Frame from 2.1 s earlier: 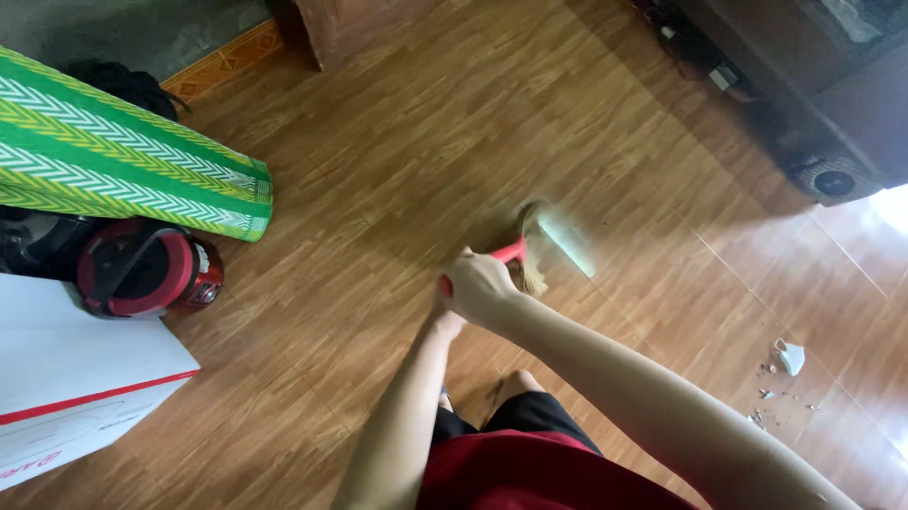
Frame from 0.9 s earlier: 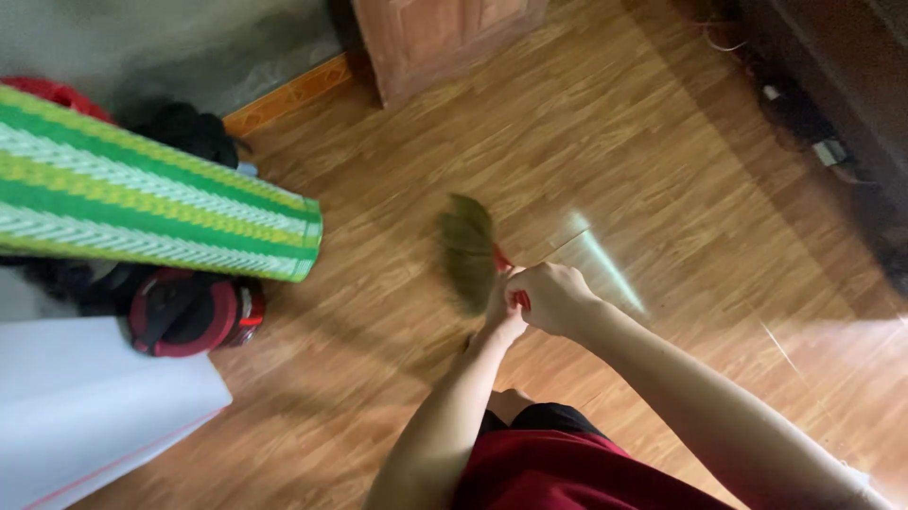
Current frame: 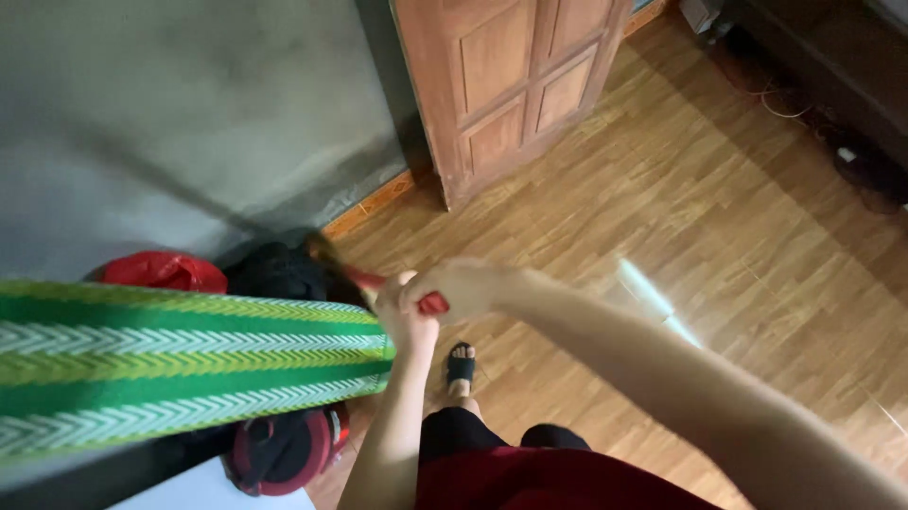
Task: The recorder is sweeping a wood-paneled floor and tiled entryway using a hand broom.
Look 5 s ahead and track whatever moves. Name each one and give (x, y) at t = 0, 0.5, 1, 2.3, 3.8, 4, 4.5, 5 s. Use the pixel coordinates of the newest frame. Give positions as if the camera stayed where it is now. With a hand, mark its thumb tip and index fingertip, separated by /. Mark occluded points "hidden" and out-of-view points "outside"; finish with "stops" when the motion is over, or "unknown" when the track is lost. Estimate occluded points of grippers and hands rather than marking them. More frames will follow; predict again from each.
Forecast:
straw broom with red handle: (363, 279) (425, 210) (501, 225) (768, 323) (711, 14) (666, 38) (857, 103) outside
left hand: (432, 290)/(427, 282) (459, 228)/(460, 235) (525, 240)/(527, 225) (689, 326)/(702, 324) (692, 76)/(688, 73) (669, 93)/(665, 91) (796, 121)/(791, 120) outside
right hand: (434, 321)/(410, 314) (451, 262)/(448, 249) (486, 220)/(492, 205) (692, 343)/(692, 332) (695, 46)/(699, 33) (667, 90)/(667, 81) (809, 98)/(808, 95) outside

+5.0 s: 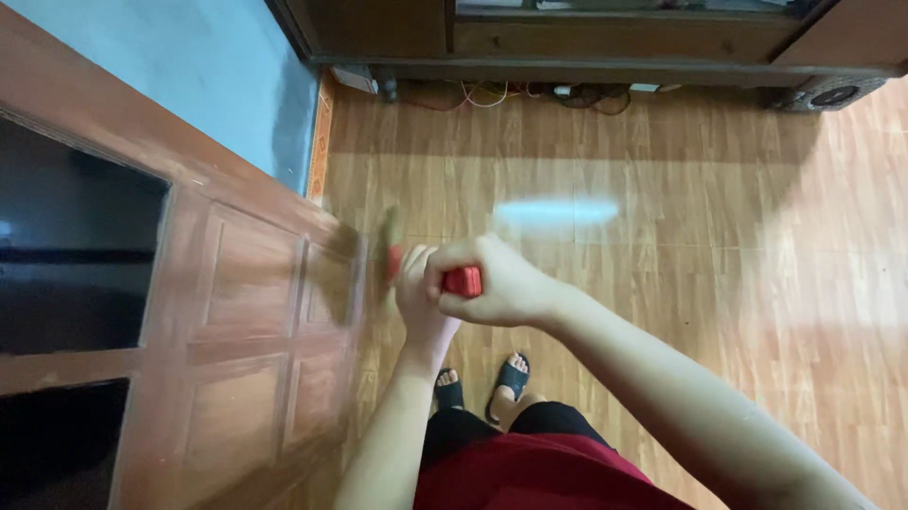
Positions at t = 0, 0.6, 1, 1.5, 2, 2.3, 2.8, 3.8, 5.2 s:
straw broom with red handle: (396, 261) (469, 284) (420, 271) (450, 292) (586, 231) (435, 161) (426, 118) (370, 92) (395, 12)
left hand: (455, 263)/(450, 264) (394, 309)/(396, 303) (373, 292)/(389, 278) (453, 318)/(462, 303) (508, 249)/(506, 234) (472, 237)/(467, 222) (436, 153)/(431, 144) (398, 116)/(401, 117) (421, 51)/(428, 53)
right hand: (443, 305)/(439, 297) (444, 340)/(440, 335) (348, 338)/(347, 325) (450, 362)/(442, 351) (524, 274)/(519, 262) (458, 208)/(456, 196) (420, 154)/(412, 148) (391, 131)/(384, 126) (389, 7)/(389, 7)

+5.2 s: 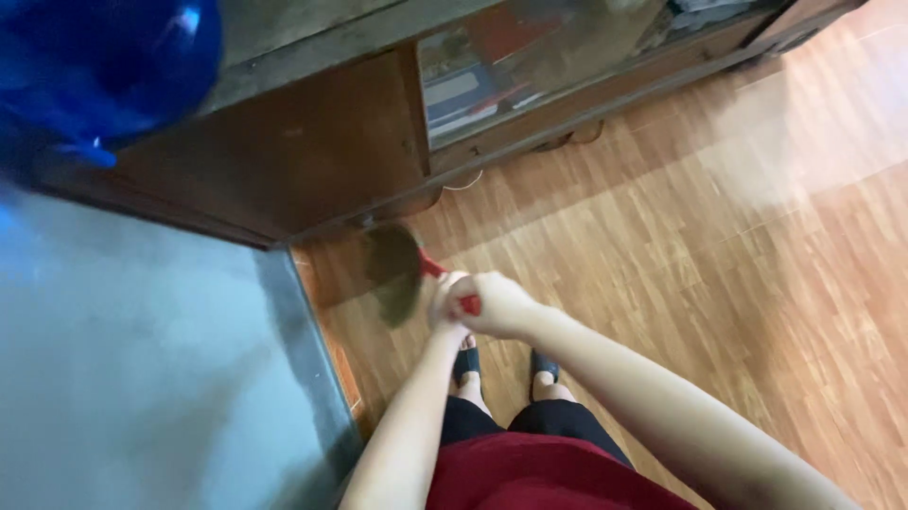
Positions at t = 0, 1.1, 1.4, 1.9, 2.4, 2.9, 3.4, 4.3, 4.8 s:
straw broom with red handle: (428, 265) (391, 273) (545, 252) (778, 204) (748, 142) (817, 103) outside outside outside
left hand: (452, 261)/(461, 261) (420, 293)/(417, 291) (559, 273)/(562, 272) (732, 239)/(740, 229) (734, 191)/(728, 174) (835, 145)/(819, 151) outside outside outside
right hand: (459, 317)/(456, 312) (442, 341)/(435, 335) (600, 309)/(583, 301) (758, 262)/(755, 250) (820, 199)/(812, 187) (899, 141)/(894, 131) outside outside outside

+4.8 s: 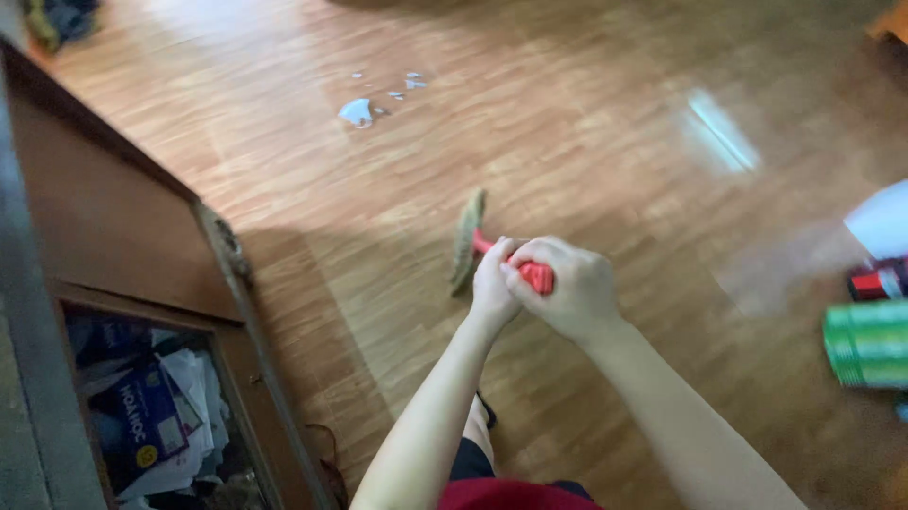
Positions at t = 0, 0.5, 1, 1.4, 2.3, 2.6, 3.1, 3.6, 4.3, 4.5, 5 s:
straw broom with red handle: (484, 246) outside (530, 395) (394, 242) (310, 264) (340, 207) (614, 413) outside (476, 206) (483, 184) (693, 291)
left hand: (528, 263)/(529, 252) outside (519, 439)/(524, 424) (418, 294)/(421, 291) (366, 277)/(365, 275) (385, 260)/(383, 249) (619, 433)/(615, 412) outside (480, 251)/(485, 249) (509, 246)/(514, 234) (675, 331)/(679, 330)
right hand: (505, 272)/(515, 262) outside (521, 421)/(527, 413) (413, 306)/(422, 294) (335, 288)/(332, 288) (354, 280)/(354, 275) (628, 406)/(640, 404) outside (489, 242)/(494, 228) (522, 230)/(520, 224) (697, 274)/(696, 278)

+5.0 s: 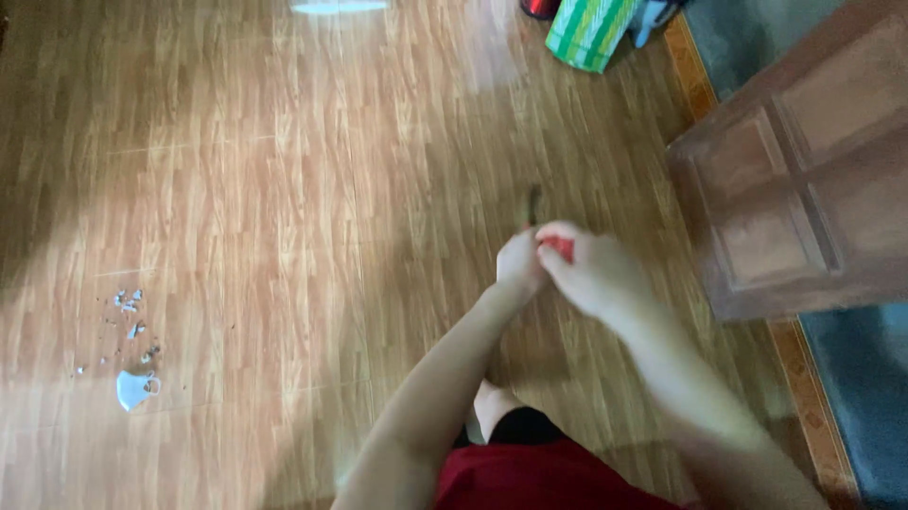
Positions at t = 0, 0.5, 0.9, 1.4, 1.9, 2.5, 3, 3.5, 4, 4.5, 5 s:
straw broom with red handle: (536, 234) (386, 198) (198, 289) (193, 232) (107, 374) (22, 233) (143, 129) outside outside outside outside
left hand: (556, 253)/(554, 245) (417, 233)/(419, 223) (265, 299)/(264, 288) (268, 225)/(263, 213) (184, 356)/(184, 346) (127, 180)/(117, 174) (193, 132)/(200, 130) (47, 212)/(50, 210) outside outside outside
right hand: (538, 252)/(536, 244) (402, 230)/(398, 221) (242, 303)/(236, 299) (154, 225)/(168, 224) (126, 366)/(128, 365) outside/(16, 171) (126, 114)/(134, 113) outside outside outside outside

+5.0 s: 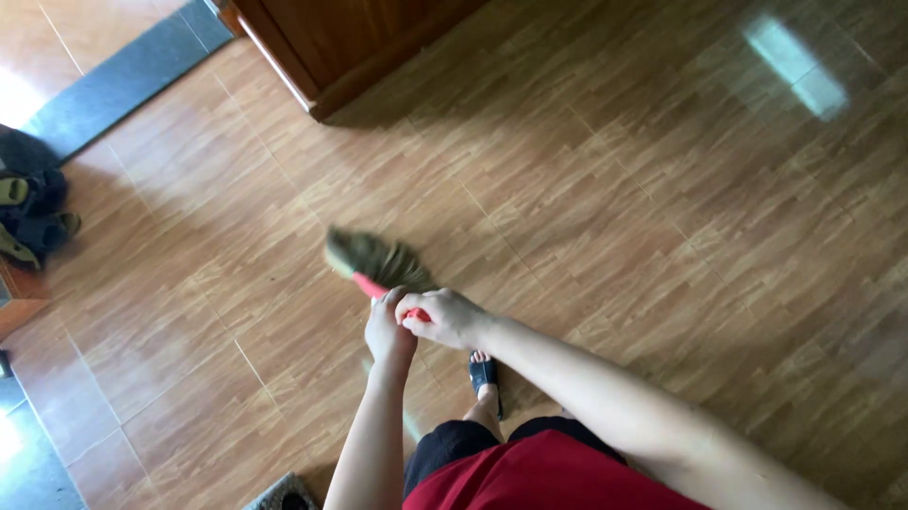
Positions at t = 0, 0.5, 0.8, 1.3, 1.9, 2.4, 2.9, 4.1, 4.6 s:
straw broom with red handle: (370, 286) (545, 291) (701, 335) (470, 327) (351, 326) (735, 255) (628, 160) outside (319, 73)
white face mask: (398, 284) (398, 284) (398, 284) (398, 284) (272, 395) (263, 364) (261, 353) stops
pile of small paper scraps: (449, 235) (449, 235) (449, 235) (449, 235) (249, 380) (234, 350) (229, 340) stops
left hand: (412, 304)/(411, 291) (605, 292)/(597, 283) (691, 346)/(687, 337) (506, 354)/(505, 346) (436, 321)/(431, 312) (807, 289)/(801, 270) (659, 206)/(653, 188) (642, 42)/(643, 28) (383, 87)/(380, 82)
right hand: (406, 321)/(402, 315) (635, 330)/(621, 315) (719, 373)/(709, 350) (508, 378)/(501, 368) (445, 328)/(437, 327) (863, 268)/(843, 265) (676, 173)/(671, 171) outside (371, 69)/(367, 68)

